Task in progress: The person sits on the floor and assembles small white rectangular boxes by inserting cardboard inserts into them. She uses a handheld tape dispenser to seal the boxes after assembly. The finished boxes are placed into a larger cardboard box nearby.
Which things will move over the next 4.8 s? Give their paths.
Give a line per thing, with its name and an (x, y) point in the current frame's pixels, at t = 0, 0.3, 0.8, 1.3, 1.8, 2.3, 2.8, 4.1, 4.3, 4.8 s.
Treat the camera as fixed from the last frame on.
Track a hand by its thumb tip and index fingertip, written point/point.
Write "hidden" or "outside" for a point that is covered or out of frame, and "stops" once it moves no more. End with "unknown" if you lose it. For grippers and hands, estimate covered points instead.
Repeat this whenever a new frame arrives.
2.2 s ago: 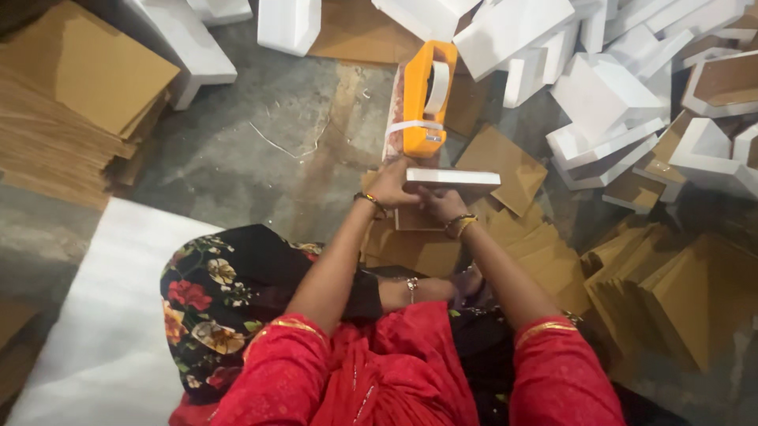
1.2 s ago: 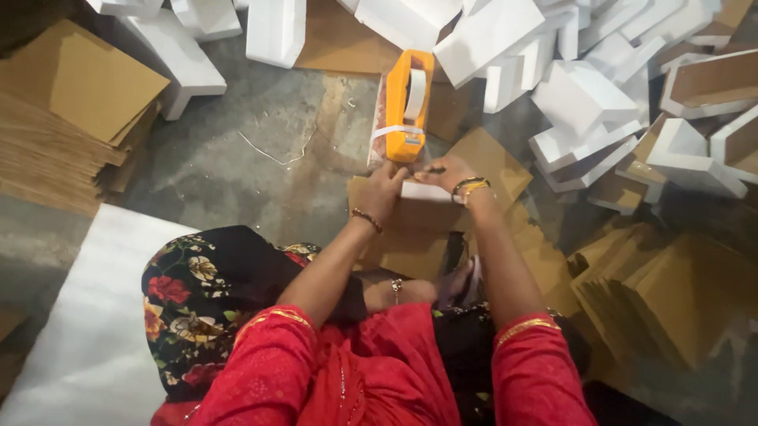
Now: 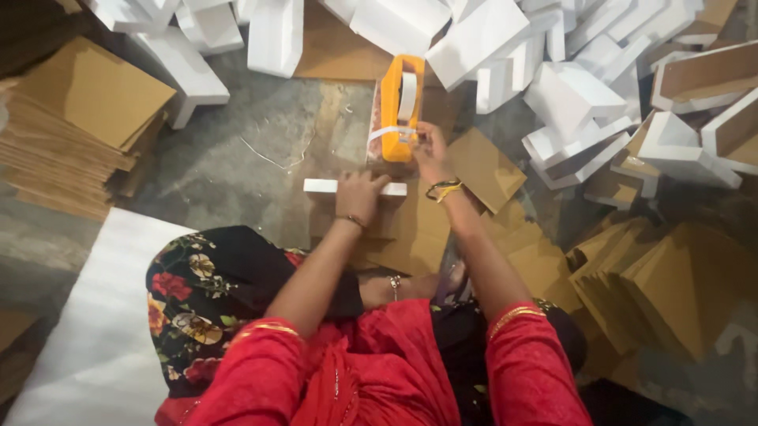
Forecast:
white foam corner piece with cardboard lining: (354, 201) (355, 197) (357, 194) (362, 194) (379, 188) (655, 98) (680, 116) stops
white foam corner piece: (685, 150) (685, 150) (685, 150) (685, 150) (685, 150) (685, 150) (681, 157) (406, 243) (394, 237) (393, 230)
brown cardboard backing sheet: hidden hidden hidden hidden hidden (416, 220) (404, 226) (395, 207) (402, 203) (385, 221)
left hand: (379, 186)/(388, 180) (381, 185)/(390, 178) (384, 182)/(392, 181) (388, 184)/(392, 182) (404, 185)/(410, 177) (406, 182)/(396, 175) (384, 225)/(386, 185) (370, 194)/(365, 173) (371, 193)/(369, 172) (386, 201)/(381, 196)
right hand: (412, 142)/(417, 132) (409, 114)/(418, 117) (405, 204)/(413, 222) (409, 163)/(408, 163) (428, 185)/(422, 184) (660, 159)/(670, 146) (652, 154)/(672, 163) (420, 236)/(416, 217) (408, 236)/(407, 219) (403, 224)/(401, 195)

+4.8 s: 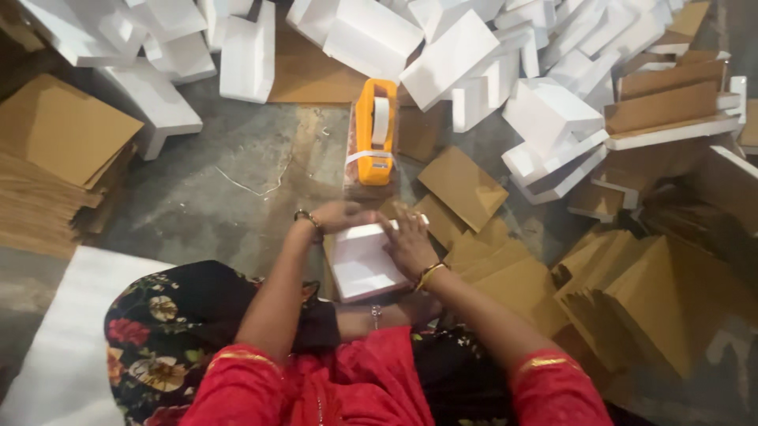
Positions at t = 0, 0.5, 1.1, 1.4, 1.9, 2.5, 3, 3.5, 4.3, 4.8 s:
white foam corner piece: (373, 254) (384, 234) (379, 237) (335, 256) (391, 237) (387, 231) (409, 203) (384, 214) (354, 226) (350, 224)
brown cardboard insert sheet: (462, 188) (466, 180) (519, 141) (393, 246) (379, 257) (385, 245) (407, 222) (380, 229) (364, 238) (360, 238)
brown cardboard backing sheet: (367, 243) (384, 241) hidden hidden hidden hidden (417, 171) hidden hidden hidden
left hand: (366, 222)/(361, 216) (355, 223)/(363, 205) (354, 221)/(359, 215) (371, 221)/(374, 211) (380, 225)/(386, 215) (358, 231)/(379, 205) (363, 207)/(349, 168) (351, 221)/(351, 204) (363, 207)/(369, 201) (359, 205)/(366, 202)
right hand: (384, 246)/(380, 216) (454, 217)/(472, 178) (526, 171)/(529, 163) (407, 266)/(385, 245) (393, 275)/(393, 269) (439, 241)/(447, 205) (434, 213)/(437, 198) (416, 219)/(420, 198) (388, 147)/(390, 154) (400, 221)/(400, 234)

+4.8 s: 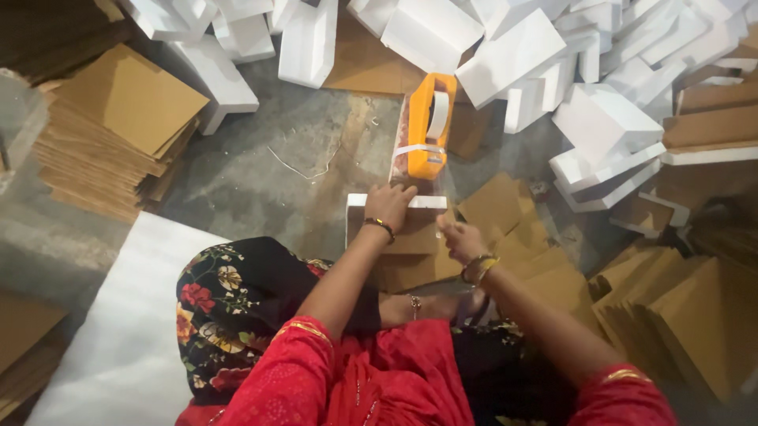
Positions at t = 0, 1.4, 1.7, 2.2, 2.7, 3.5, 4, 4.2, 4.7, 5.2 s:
white foam corner piece: (394, 215) (411, 225) (415, 212) (420, 214) (400, 216) (407, 217) (404, 216) (402, 211) (402, 209) (412, 231)
brown cardboard insert sheet: (403, 231) (409, 244) (411, 234) hidden hidden (416, 231) (419, 231) (418, 232) (415, 236) (412, 239)
brown cardboard backing sheet: hidden hidden hidden (419, 192) (389, 190) (406, 197) (406, 192) (406, 191) (402, 194) hidden
left hand: (403, 198)/(410, 196) (425, 212)/(431, 210) (419, 202)/(429, 196) (444, 226)/(436, 188) (422, 219)/(429, 208) (425, 220)/(427, 205) (420, 222)/(425, 204) (419, 218)/(424, 204) (416, 240)/(421, 214) (377, 220)/(380, 208)
right hand: (442, 217)/(441, 230) (456, 213)/(456, 207) (469, 206)/(453, 200) (454, 206)/(457, 217) (470, 155)/(467, 156) (441, 233)/(455, 241) (439, 184)/(440, 186) (442, 198)/(441, 195) (439, 207)/(449, 178) (450, 219)/(447, 198)

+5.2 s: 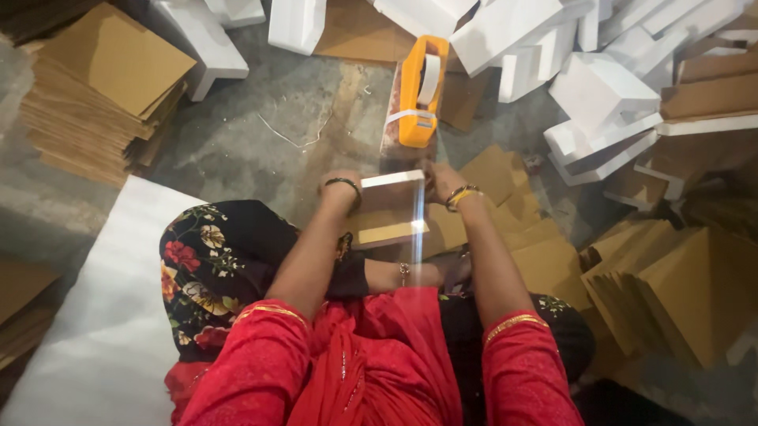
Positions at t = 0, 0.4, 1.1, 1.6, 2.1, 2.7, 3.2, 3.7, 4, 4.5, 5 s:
white foam corner piece: (388, 205) (415, 194) (436, 187) (432, 191) (433, 191) (433, 200) (434, 168) (364, 181) stops
brown cardboard insert sheet: (388, 213) (411, 207) (431, 196) (429, 200) (423, 205) (428, 193) (433, 180) (364, 196) stops
left hand: (354, 193)/(357, 182) (379, 170)/(391, 164) (400, 180)/(403, 165) (405, 183)/(403, 168) (388, 178)/(398, 171) (401, 181)/(408, 174) (412, 162)/(402, 142) (382, 166)/(392, 157) stops
right hand: (426, 193)/(424, 171) (437, 143)/(435, 141) (419, 190)/(418, 204) (405, 212)/(408, 214) (409, 160)/(416, 154) (430, 168)/(438, 160) (459, 153)/(476, 135) (416, 115)/(415, 118) (418, 92)/(418, 107) (412, 186)/(417, 199) (407, 152)/(411, 148)

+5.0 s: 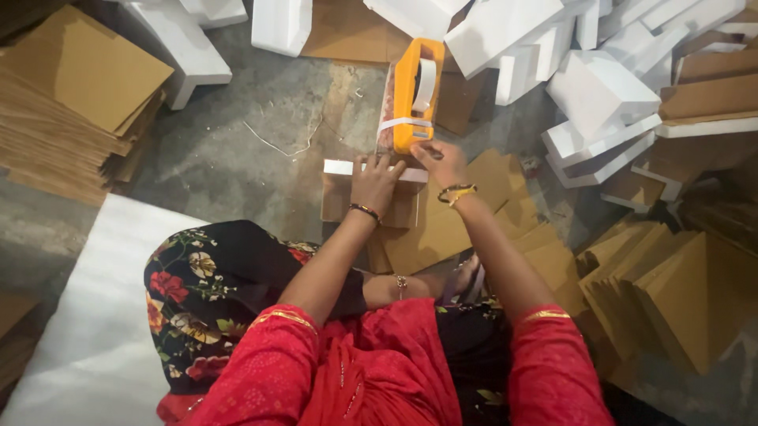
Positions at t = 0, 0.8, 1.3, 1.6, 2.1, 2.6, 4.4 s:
white foam corner piece: (373, 189) (423, 184) (621, 121) (637, 140) (666, 173) stops
white foam corner piece: (597, 141) (597, 141) (597, 141) (597, 141) (616, 142) (457, 196) (411, 211)
brown cardboard insert sheet: (372, 205) (421, 198) (614, 118) (626, 132) (649, 155) (672, 179) (672, 179)
brown cardboard insert sheet: (488, 180) (488, 180) (488, 180) (488, 180) (488, 180) hidden (470, 173)
brown cardboard backing sheet: (426, 234) (426, 234) (426, 234) (428, 216) (430, 218) (401, 227) (409, 220)
left hand: (393, 172)/(400, 165) (400, 174)/(407, 151) (408, 157)/(399, 152) (400, 209)/(391, 178) (406, 213)/(401, 183) (380, 158)/(384, 149) (383, 202)/(401, 183)
right hand: (415, 155)/(418, 149) (451, 153)/(438, 150) (572, 134)/(589, 111) (589, 147)/(615, 129) (622, 155)/(639, 154) (510, 187)/(513, 165) (486, 168)/(491, 153)

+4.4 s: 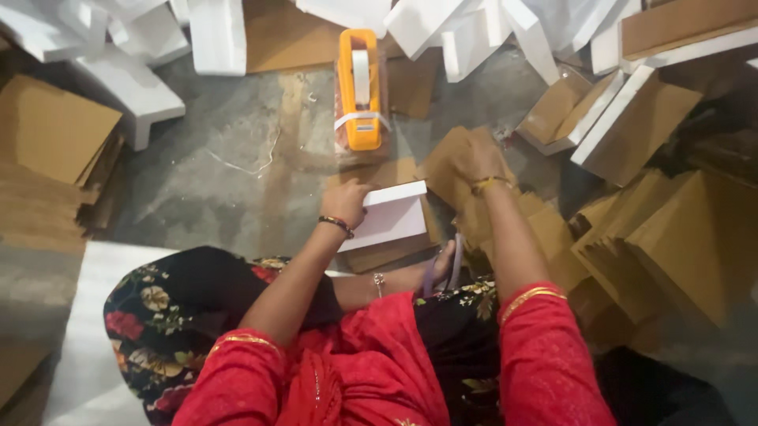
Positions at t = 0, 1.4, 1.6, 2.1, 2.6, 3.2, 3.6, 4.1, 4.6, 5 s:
white foam corner piece: (385, 215) (384, 208) (385, 208) (343, 230) (378, 207) (384, 206) (390, 182) (377, 189) (348, 194) (340, 194)
brown cardboard insert sheet: (454, 163) (426, 115) (405, 131) (395, 218) (377, 228) (395, 215) (393, 196) (379, 203) (352, 206) (353, 209)
left hand: (363, 210)/(377, 188) (364, 193)/(377, 177) (366, 197)/(376, 178) (380, 196)/(380, 174) (391, 197)/(400, 185) (361, 199)/(389, 174) (367, 188)/(345, 128) (347, 196)/(351, 180) (331, 185)/(317, 127) (359, 176)/(367, 168)
right hand: (467, 156)/(470, 141) (468, 132)/(475, 127) (440, 144)/(442, 135) (416, 239)/(393, 213) (407, 241)/(404, 232) (420, 198)/(424, 160) (429, 185)/(430, 161) (415, 192)/(417, 170) (388, 185)/(392, 179) (380, 186)/(379, 168)

